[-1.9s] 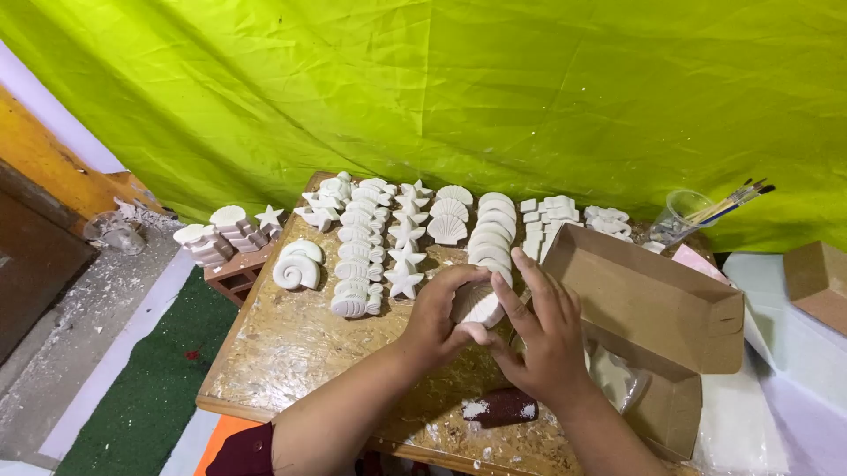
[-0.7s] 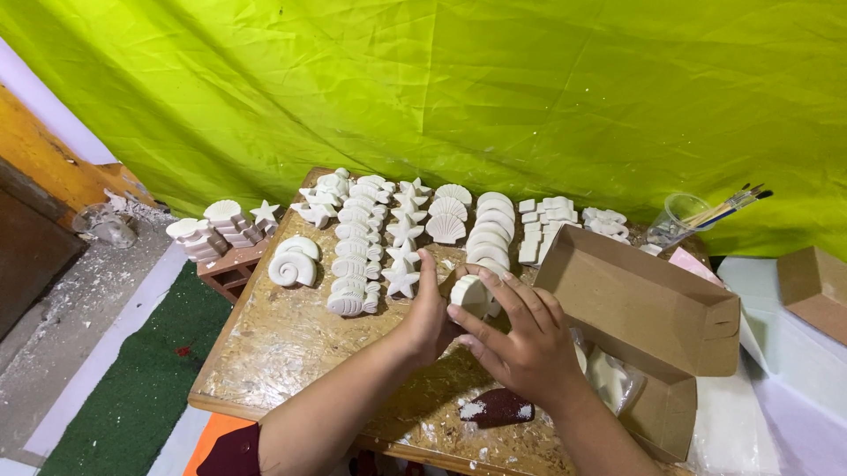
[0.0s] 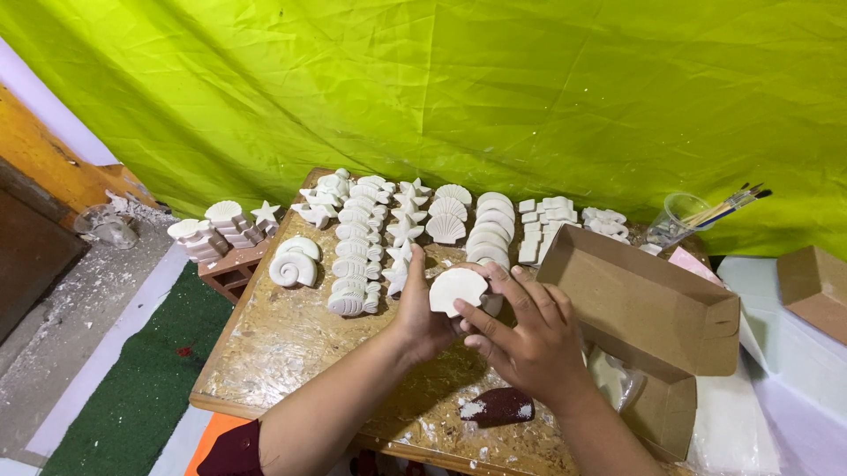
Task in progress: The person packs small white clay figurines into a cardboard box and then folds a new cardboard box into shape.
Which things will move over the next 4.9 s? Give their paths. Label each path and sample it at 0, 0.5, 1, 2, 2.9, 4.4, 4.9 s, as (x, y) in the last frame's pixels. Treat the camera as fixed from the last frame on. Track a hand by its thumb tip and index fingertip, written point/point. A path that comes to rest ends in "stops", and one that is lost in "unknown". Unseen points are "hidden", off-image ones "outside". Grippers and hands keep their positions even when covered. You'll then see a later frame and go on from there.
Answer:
white clay scallop shell figurine: (457, 290) (457, 288) (451, 280) (461, 291) (454, 278) (440, 266) (439, 273)
small clear plastic bag: hidden hidden hidden hidden hidden (732, 426) (682, 385)
left hand: (414, 244)/(482, 280) (406, 246)/(475, 264) (404, 243)/(471, 263) (424, 249)/(481, 275) (412, 240)/(471, 258) (408, 234)/(452, 243) (402, 238)/(455, 247)
right hand: (471, 340)/(460, 301) (476, 323)/(480, 288) (464, 343)/(478, 331) (488, 318)/(496, 289) (470, 351)/(470, 341) outside/(720, 460) unknown

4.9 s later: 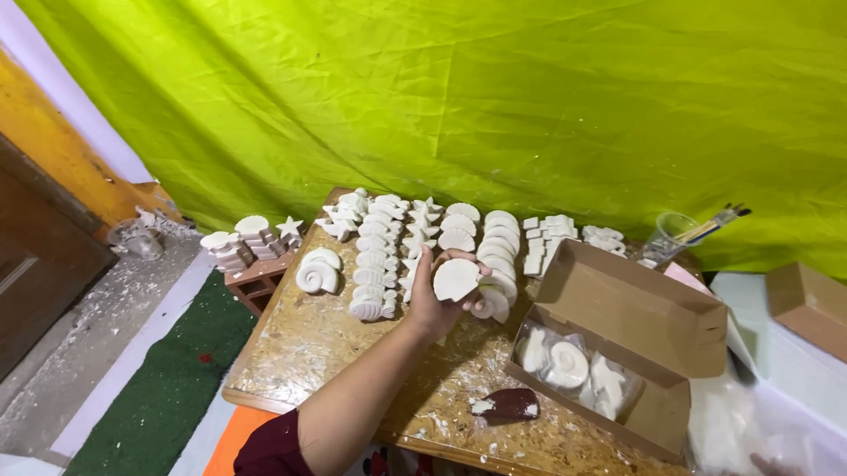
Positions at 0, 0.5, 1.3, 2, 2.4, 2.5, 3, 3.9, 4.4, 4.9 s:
white clay scallop shell figurine: (455, 279) (460, 269) (478, 279) (487, 282) (477, 305) (465, 319) (483, 316) (548, 270) (540, 272) (527, 278)
small clear plastic bag: (678, 383) (622, 336) (529, 261) (541, 231) (512, 236) (482, 249) (472, 292) (477, 302) (478, 317) (470, 323)
left hand: (423, 247)/(470, 256) (435, 261)/(465, 244) (460, 270)/(481, 248) (491, 288)/(482, 255) (449, 246)/(492, 258) (463, 253)/(483, 261) (469, 259)/(465, 261) (491, 285)/(486, 256) (497, 288)/(499, 277) (494, 287)/(494, 286)

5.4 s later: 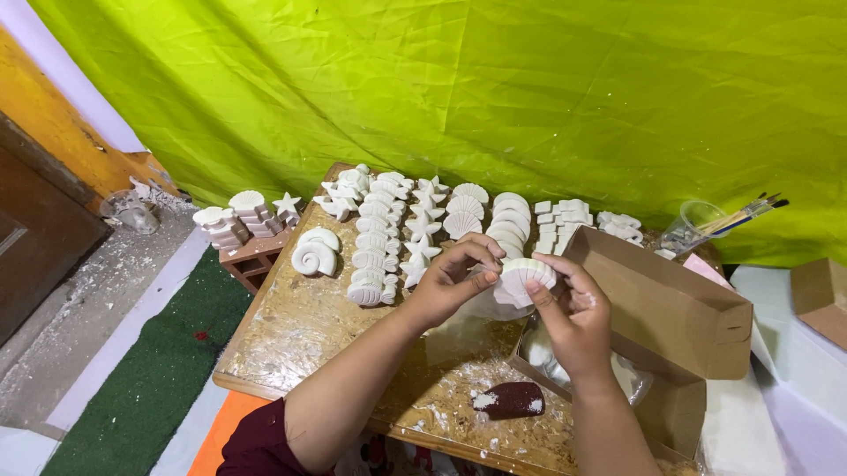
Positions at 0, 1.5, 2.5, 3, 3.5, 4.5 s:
white clay scallop shell figurine: (524, 280) (515, 280) (493, 278) (496, 280) (502, 275) (542, 272)
small clear plastic bag: (474, 315) (475, 326) (473, 340) (495, 343) (514, 337) (505, 314)
left hand: (497, 276)/(495, 270) (501, 259)/(497, 264) (491, 262)/(495, 248) (490, 260)/(500, 254) (512, 283)/(507, 247) (517, 285)/(516, 280)
right hand: (527, 289)/(535, 259) (521, 279)/(529, 258) (515, 286)/(528, 261) (525, 277)/(541, 257) (547, 268)/(571, 256) (537, 270)/(561, 256)

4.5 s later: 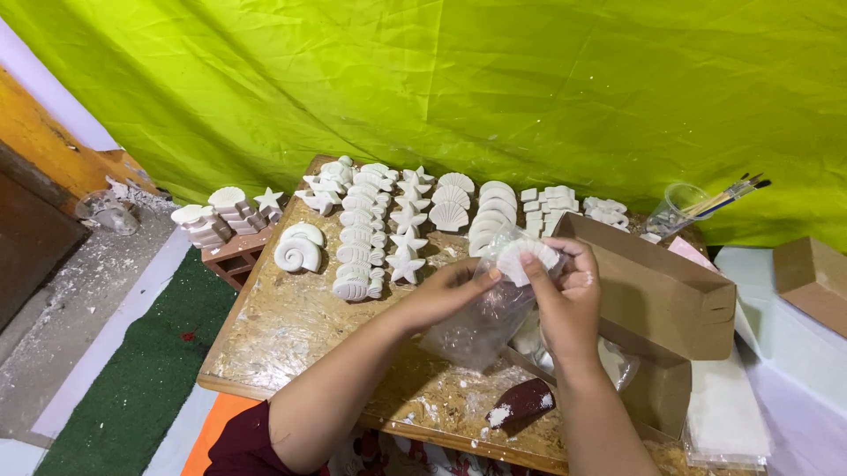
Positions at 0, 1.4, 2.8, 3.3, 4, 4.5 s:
white clay scallop shell figurine: (525, 260) (493, 280) (466, 321) (495, 310) (493, 294) (483, 284)
small clear plastic bag: (490, 304) (460, 336) (451, 333) (477, 323) (489, 292) (479, 271)
left hand: (501, 274)/(501, 269) (483, 251)/(485, 272) (466, 246)/(484, 242) (481, 255)/(513, 278) (496, 260)/(506, 273) (473, 244)/(485, 247)
right hand: (520, 258)/(544, 243) (517, 262)/(519, 267) (500, 281)/(508, 280) (550, 252)/(559, 256) (517, 257)/(543, 234) (484, 285)/(500, 259)

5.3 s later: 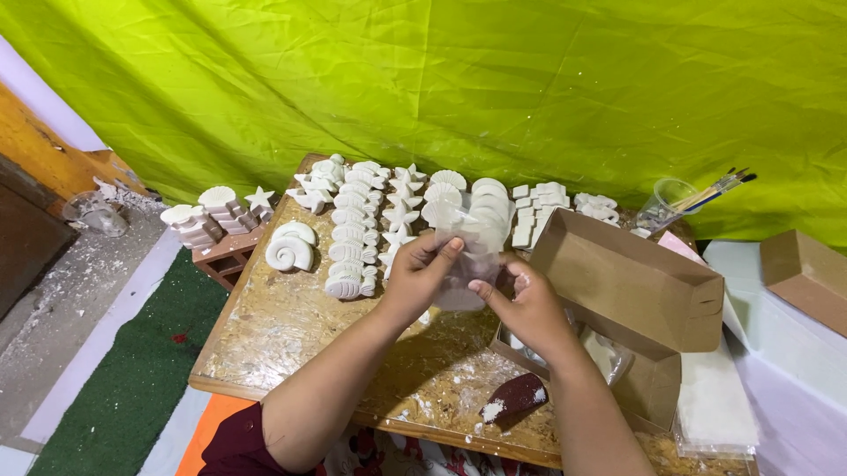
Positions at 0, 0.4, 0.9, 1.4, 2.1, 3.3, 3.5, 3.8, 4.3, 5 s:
white clay scallop shell figurine: (467, 286) (465, 285) (512, 243) (508, 243) (496, 265) (466, 289) (472, 298) (466, 295) stops
small clear plastic bag: (470, 255) (465, 250) (564, 208) (558, 207) (518, 235) (471, 267) (473, 269) (471, 271) (474, 271) (472, 263)
left hand: (461, 237)/(471, 247) (462, 237)/(472, 238) (473, 255)/(475, 249) (481, 262)/(477, 260) (489, 290)/(489, 264) (440, 235)/(457, 252) (460, 242)/(455, 227) (452, 232)/(460, 235) (453, 237)/(457, 227) (476, 282)/(472, 262)
right hand: (477, 296)/(483, 272) (460, 297)/(484, 301) (519, 252)/(537, 238) (521, 252)/(534, 236) (529, 254)/(539, 255) (494, 263)/(509, 265) (495, 260)/(512, 268) (501, 255)/(513, 259) (511, 252)/(523, 255) (491, 278)/(513, 230)

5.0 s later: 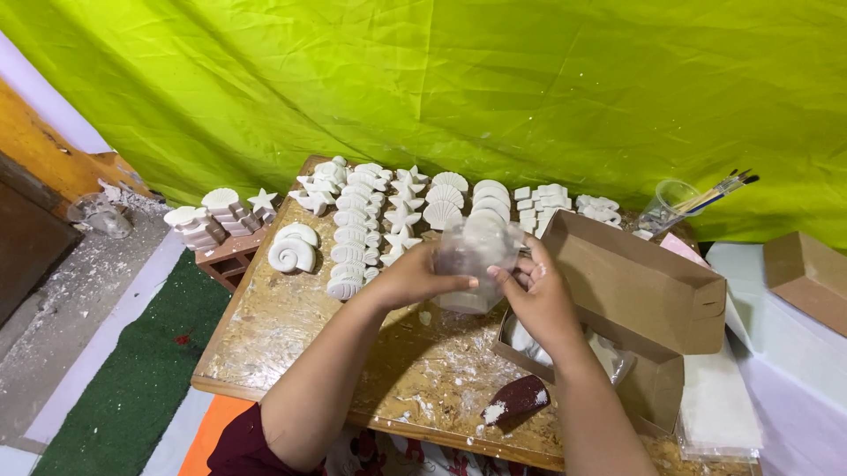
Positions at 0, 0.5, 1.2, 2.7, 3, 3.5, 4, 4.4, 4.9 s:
white clay scallop shell figurine: (462, 294) (465, 293) (466, 293) (464, 296) (461, 312) (463, 320) (457, 321) (459, 303) (477, 281)
small clear plastic bag: (474, 263) (472, 265) (473, 266) (469, 290) (461, 311) (453, 318) (447, 319) (459, 296) (477, 279)
left hand: (478, 283)/(474, 262) (459, 256)/(465, 245) (467, 259)/(465, 212) (459, 272)/(449, 272) (454, 291)/(449, 289) (456, 300)/(451, 295) (441, 293)/(450, 281) (468, 274)/(465, 260) (468, 314)/(483, 266)
right hand: (493, 278)/(515, 230) (498, 277)/(528, 218) (498, 278)/(495, 252) (494, 293)/(492, 261) (489, 319)/(475, 302) (475, 314)/(465, 310) (456, 353)/(453, 308) (456, 336)/(458, 316) (478, 293)/(479, 277)

